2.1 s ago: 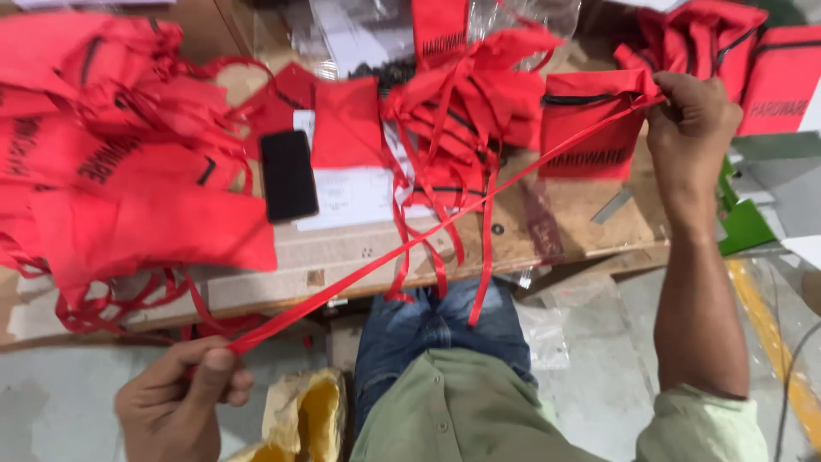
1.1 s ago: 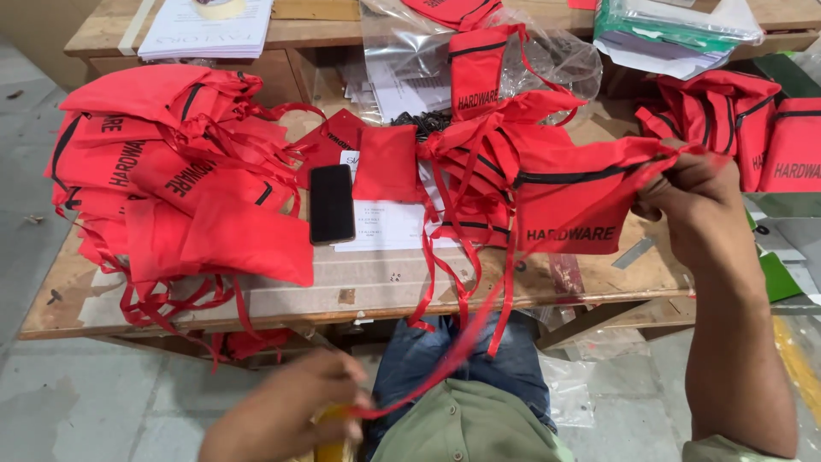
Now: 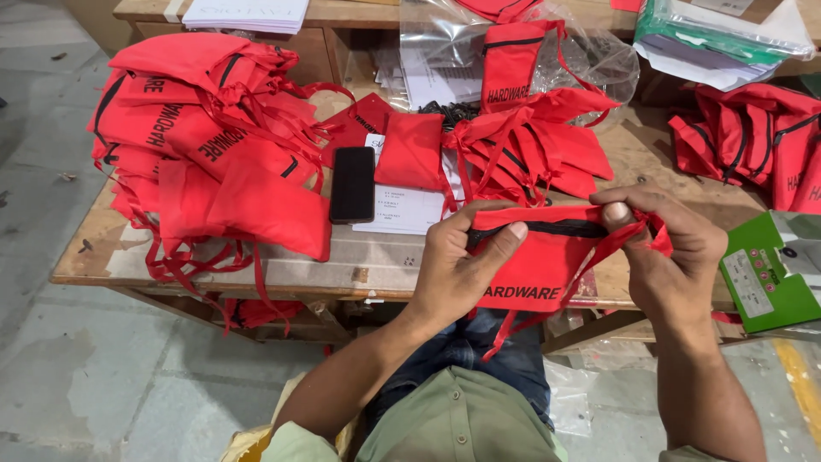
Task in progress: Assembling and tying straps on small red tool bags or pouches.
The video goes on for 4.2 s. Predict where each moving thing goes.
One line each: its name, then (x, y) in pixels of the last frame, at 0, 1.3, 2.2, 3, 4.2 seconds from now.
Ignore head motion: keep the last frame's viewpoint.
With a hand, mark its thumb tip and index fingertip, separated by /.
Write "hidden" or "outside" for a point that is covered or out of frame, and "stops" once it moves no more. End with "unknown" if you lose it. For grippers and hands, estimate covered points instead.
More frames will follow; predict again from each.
red HARDWARE zipper pouch with strap: (532, 257) (520, 271) (525, 288) (514, 297) (466, 276)
left hand: (519, 231)/(522, 218) (514, 229)/(523, 217) (511, 267)/(514, 248) (511, 283)/(502, 250) (447, 260)/(436, 226)
right hand: (621, 217)/(617, 198) (554, 252)/(565, 231) (543, 275)/(578, 226) (549, 274)/(552, 247) (535, 291)/(517, 261)

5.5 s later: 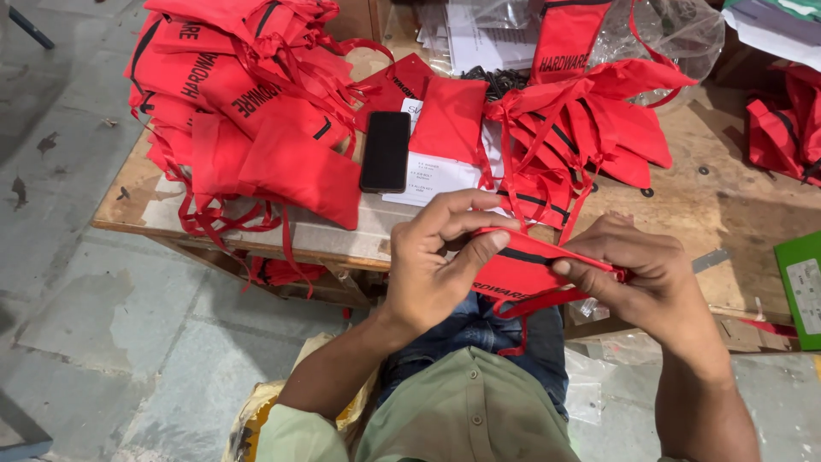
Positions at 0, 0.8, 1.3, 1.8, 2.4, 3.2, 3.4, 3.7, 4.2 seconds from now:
red HARDWARE zipper pouch with strap: (526, 269) (525, 279) (541, 231) (575, 39) (577, 92) (579, 64) (637, 4) (581, 99) (470, 189)
left hand: (501, 235)/(493, 200) (497, 236)/(492, 196) (489, 220)/(476, 179) (493, 256)/(494, 229) (480, 269)/(483, 251) (474, 280)/(479, 265) (476, 274)/(479, 259) (492, 242)/(468, 189) (412, 185)/(415, 167)
right hand: (565, 274)/(562, 259) (592, 284)/(596, 268) (598, 227)/(595, 211) (634, 42)/(623, 22) (628, 97)/(610, 70) (624, 59)/(614, 42) outside (622, 70)/(622, 59) (574, 179)/(560, 183)

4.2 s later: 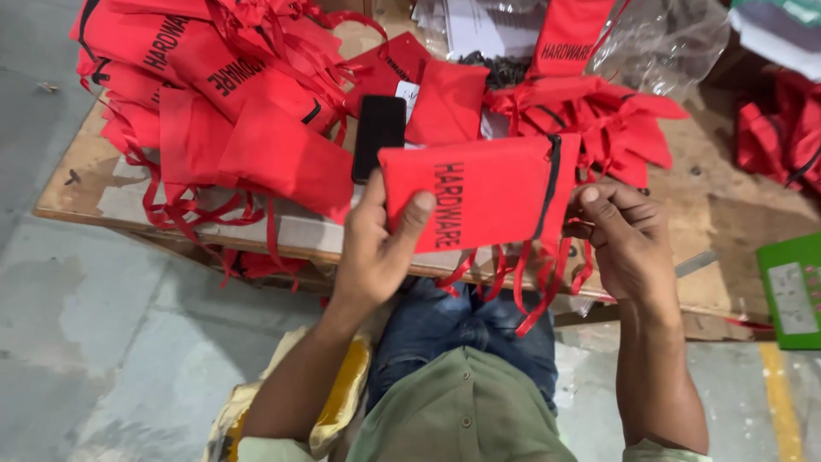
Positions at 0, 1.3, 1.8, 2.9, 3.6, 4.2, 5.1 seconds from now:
red HARDWARE zipper pouch with strap: (477, 193) (625, 109) (649, 88) stops
left hand: (428, 197)/(428, 173) (479, 228)/(485, 205) (443, 253)/(455, 247) (507, 354)/(510, 333) (495, 351)/(496, 332) (491, 347)/(494, 332) (408, 278)/(384, 276)
right hand: (596, 192)/(579, 194) (662, 128)/(672, 102) (660, 77)/(650, 51) (589, 289)/(593, 280) (518, 350)/(515, 329) (528, 357)/(525, 339) (537, 329)/(526, 323)

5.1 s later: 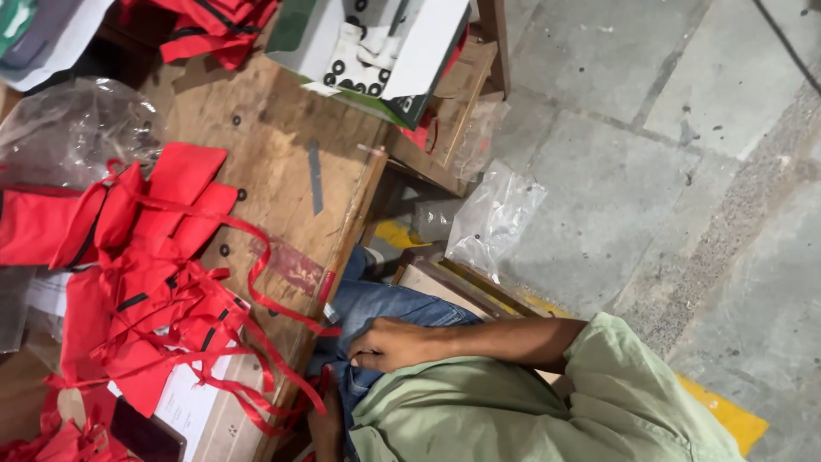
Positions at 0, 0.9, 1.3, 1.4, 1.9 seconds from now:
left hand: (330, 375)/(331, 380) (337, 361)/(324, 363) (336, 360)/(332, 370) (336, 356)/(333, 372) (345, 339)/(342, 342)
right hand: (356, 364)/(354, 362) (364, 331)/(361, 331) (351, 337)/(347, 336) (348, 341)/(344, 340) (369, 336)/(369, 334)

